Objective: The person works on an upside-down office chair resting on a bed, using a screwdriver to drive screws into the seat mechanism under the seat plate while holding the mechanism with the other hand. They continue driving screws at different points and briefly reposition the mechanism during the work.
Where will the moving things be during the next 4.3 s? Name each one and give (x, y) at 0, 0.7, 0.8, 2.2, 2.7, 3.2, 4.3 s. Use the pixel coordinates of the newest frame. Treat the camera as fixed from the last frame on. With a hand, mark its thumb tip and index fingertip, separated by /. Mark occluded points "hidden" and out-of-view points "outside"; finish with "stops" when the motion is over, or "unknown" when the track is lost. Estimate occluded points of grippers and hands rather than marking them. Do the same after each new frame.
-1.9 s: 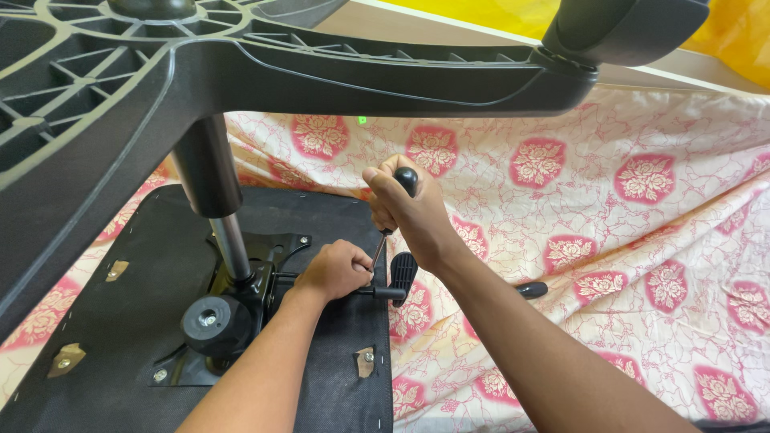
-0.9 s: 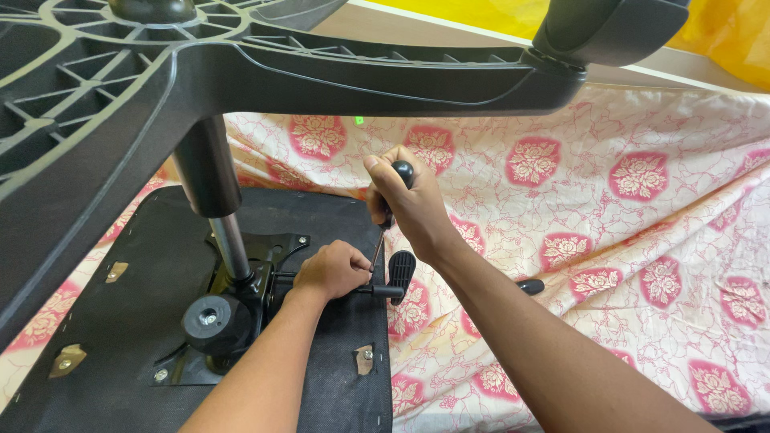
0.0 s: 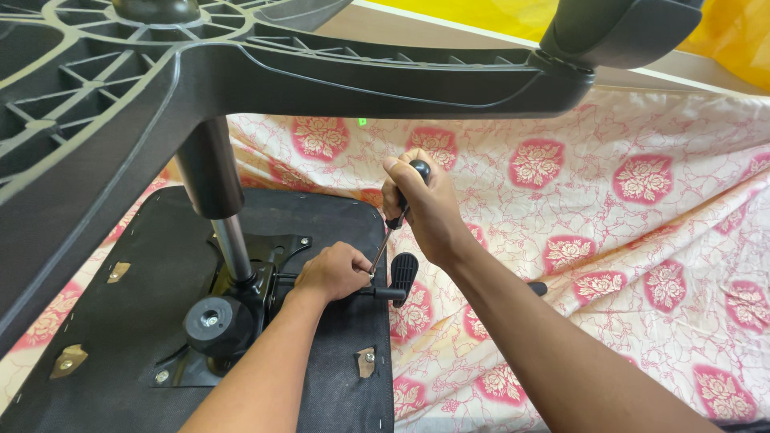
black-handled screwdriver: (397, 216) (379, 218) (383, 218) (386, 216) stops
right hand: (390, 160)/(397, 174) (363, 167)/(374, 174) (366, 166)/(372, 174) (391, 160)/(382, 172) (400, 155)/(375, 170) (385, 163)/(389, 170) (375, 163)/(384, 179)

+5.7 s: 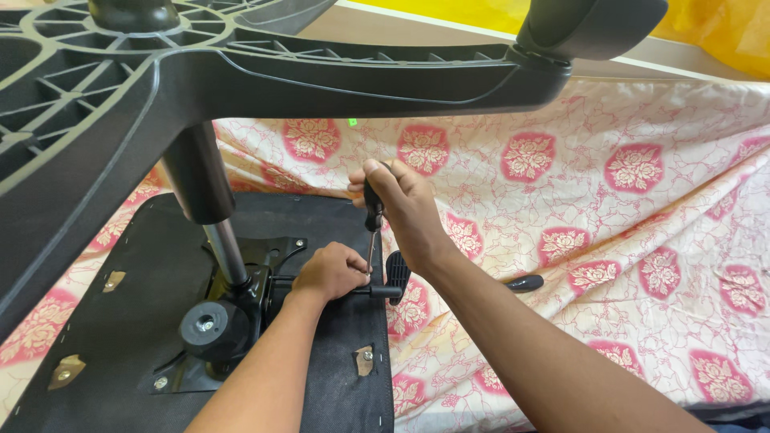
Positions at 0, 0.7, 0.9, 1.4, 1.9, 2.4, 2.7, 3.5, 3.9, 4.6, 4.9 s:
black-handled screwdriver: (374, 216) (395, 222) (393, 221) (392, 219) (372, 213) (369, 211) (378, 214) (386, 214) (384, 217) (387, 219) (377, 216)
right hand: (373, 165)/(362, 179) (382, 166)/(392, 185) (378, 168)/(387, 186) (381, 162)/(387, 187) (377, 158)/(356, 176) (377, 158)/(348, 176) (367, 162)/(374, 172) (390, 160)/(381, 172) (387, 156)/(378, 176) (378, 160)/(381, 172) (392, 159)/(360, 172)

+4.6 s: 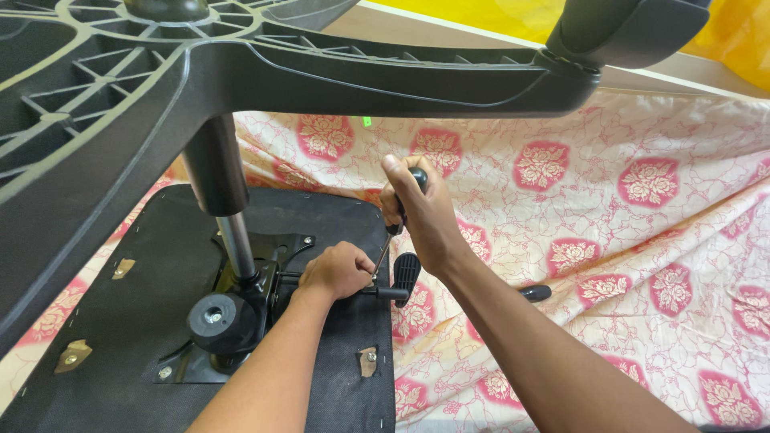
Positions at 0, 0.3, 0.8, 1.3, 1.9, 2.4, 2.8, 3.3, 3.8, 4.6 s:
right hand: (393, 161)/(394, 174) (407, 161)/(374, 173) (387, 164)/(382, 181) (381, 165)/(378, 173) (411, 158)/(380, 172) (408, 158)/(404, 177) (409, 156)/(377, 179) (404, 157)/(401, 181) (408, 156)/(380, 179) (411, 155)/(380, 174)

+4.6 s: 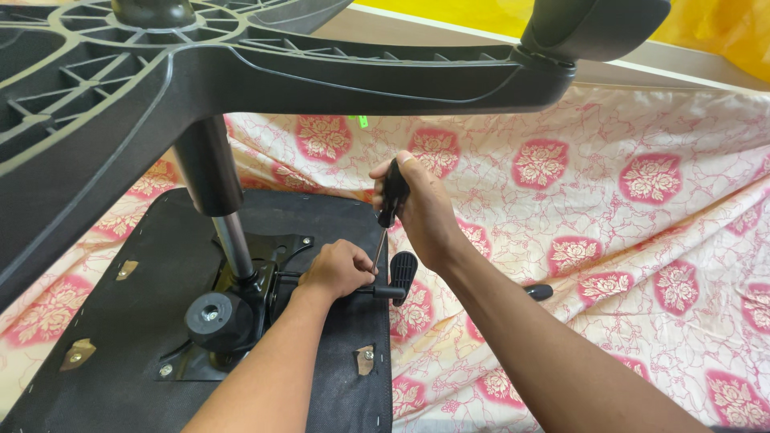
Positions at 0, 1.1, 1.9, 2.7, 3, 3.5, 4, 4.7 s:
right hand: (406, 153)/(376, 173) (403, 159)/(395, 180) (423, 162)/(400, 172) (410, 160)/(378, 173) (398, 164)/(403, 174) (414, 160)/(384, 180) (417, 157)/(388, 181) (404, 166)/(398, 183)

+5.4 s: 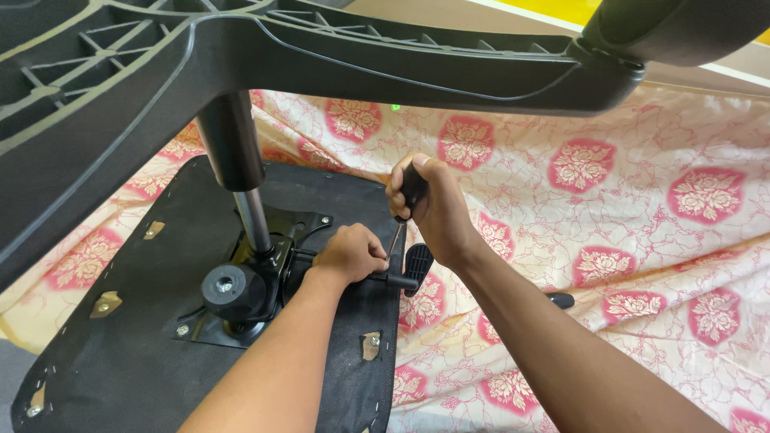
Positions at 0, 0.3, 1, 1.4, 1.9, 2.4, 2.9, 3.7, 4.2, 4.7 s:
black-handled screwdriver: (404, 213) (411, 209) (416, 208) (410, 200) (412, 208) (422, 210) (409, 211) (409, 209) (408, 208) (402, 208)
right hand: (422, 159)/(402, 184) (437, 152)/(416, 179) (445, 148)/(420, 177) (446, 143)/(409, 153) (428, 152)/(421, 162) (441, 154)/(442, 161) (424, 158)/(416, 162) (434, 150)/(407, 167) (431, 156)/(409, 167) (418, 158)/(405, 165)

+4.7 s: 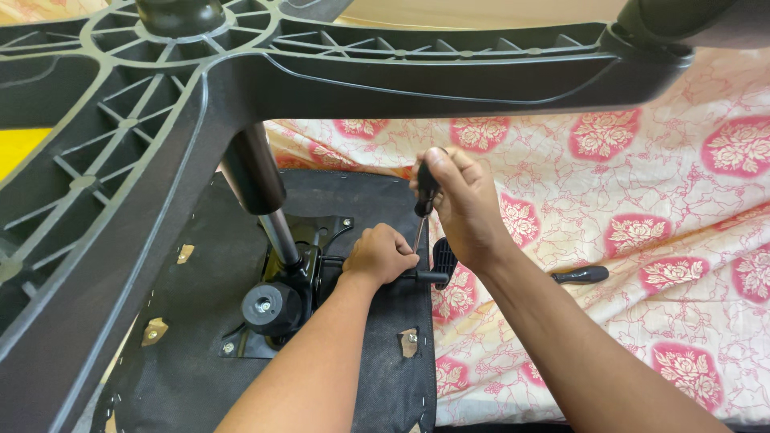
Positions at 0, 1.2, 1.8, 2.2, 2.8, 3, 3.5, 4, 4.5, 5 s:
right hand: (435, 153)/(421, 161) (459, 154)/(432, 183) (462, 139)/(432, 161) (452, 143)/(427, 161) (435, 160)/(418, 174) (453, 156)/(439, 184) (432, 136)/(423, 170) (406, 129)/(421, 164) (412, 123)/(441, 165) (410, 129)/(427, 173)

